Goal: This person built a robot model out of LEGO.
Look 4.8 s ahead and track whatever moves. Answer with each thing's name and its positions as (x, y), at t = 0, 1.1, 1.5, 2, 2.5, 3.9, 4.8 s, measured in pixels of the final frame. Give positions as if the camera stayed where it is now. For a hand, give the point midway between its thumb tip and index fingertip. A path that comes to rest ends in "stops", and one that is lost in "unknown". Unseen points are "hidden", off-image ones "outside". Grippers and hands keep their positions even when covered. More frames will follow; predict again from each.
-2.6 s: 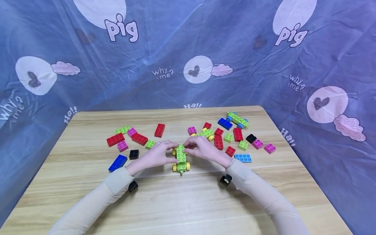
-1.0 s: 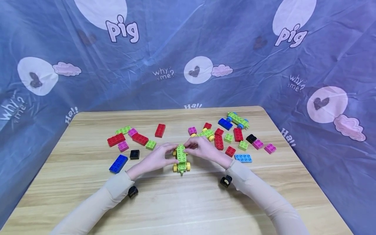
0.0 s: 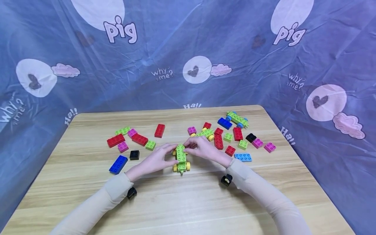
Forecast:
right hand: (187, 150) (187, 150) (189, 146) (205, 125) (212, 120) (212, 125) (214, 120)

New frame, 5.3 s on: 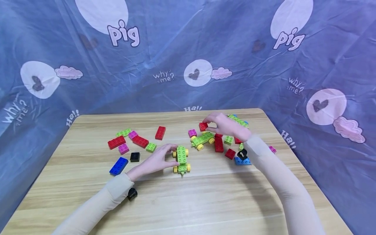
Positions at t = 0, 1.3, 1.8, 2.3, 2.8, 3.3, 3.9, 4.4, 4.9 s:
small red square brick: (203, 127) (183, 146) (182, 147) stops
right hand: (208, 127) (187, 147) (187, 149) (186, 149) stops

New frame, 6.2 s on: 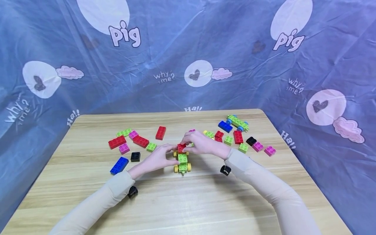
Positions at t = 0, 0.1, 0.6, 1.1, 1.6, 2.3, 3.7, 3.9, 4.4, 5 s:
right hand: (184, 149) (184, 149) (184, 150) (184, 150) (185, 149) (187, 148) (192, 142) (197, 137) (205, 138) (204, 142)

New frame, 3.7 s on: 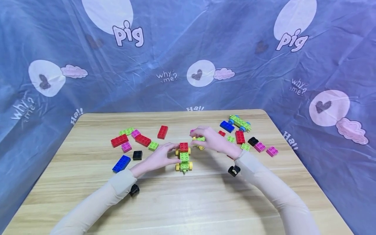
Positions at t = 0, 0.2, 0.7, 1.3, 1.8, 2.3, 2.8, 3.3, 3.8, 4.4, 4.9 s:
green wheeled base with green bricks on top: (184, 160) (184, 160) (184, 160) (184, 160) (184, 158) (183, 157) (183, 155) (181, 153) (181, 149) (181, 146) (181, 144)
small red square brick: (184, 147) (184, 147) (184, 147) (184, 147) (183, 145) (183, 144) (182, 143) (181, 140) (181, 136) (181, 134) (181, 132)
bare green base with yellow wheels: (201, 140) (201, 140) (204, 139) (204, 140) (202, 146) (201, 152) (201, 152) (201, 153) (200, 156) (199, 160) (197, 163)
left hand: (184, 154) (184, 154) (184, 153) (185, 151) (186, 151) (185, 149) (184, 147) (183, 144) (182, 141) (182, 138) (183, 135)
right hand: (194, 141) (199, 137) (207, 137) (205, 141) (204, 147) (203, 153) (207, 145) (206, 147) (205, 152) (205, 155) (202, 155)

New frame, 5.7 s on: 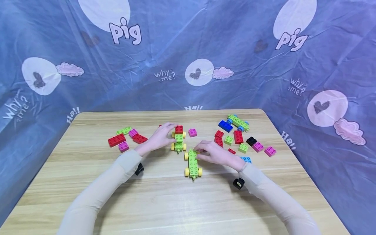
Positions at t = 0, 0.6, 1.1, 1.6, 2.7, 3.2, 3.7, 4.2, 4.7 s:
bare green base with yellow wheels: (193, 163) (192, 164) (189, 164) (186, 165) (184, 164) stops
left hand: (181, 133) (180, 130) (180, 128) (180, 127) (179, 151) stops
right hand: (198, 156) (197, 157) (194, 157) (190, 157) (189, 157) (187, 156) (189, 154) (198, 137) (197, 132)

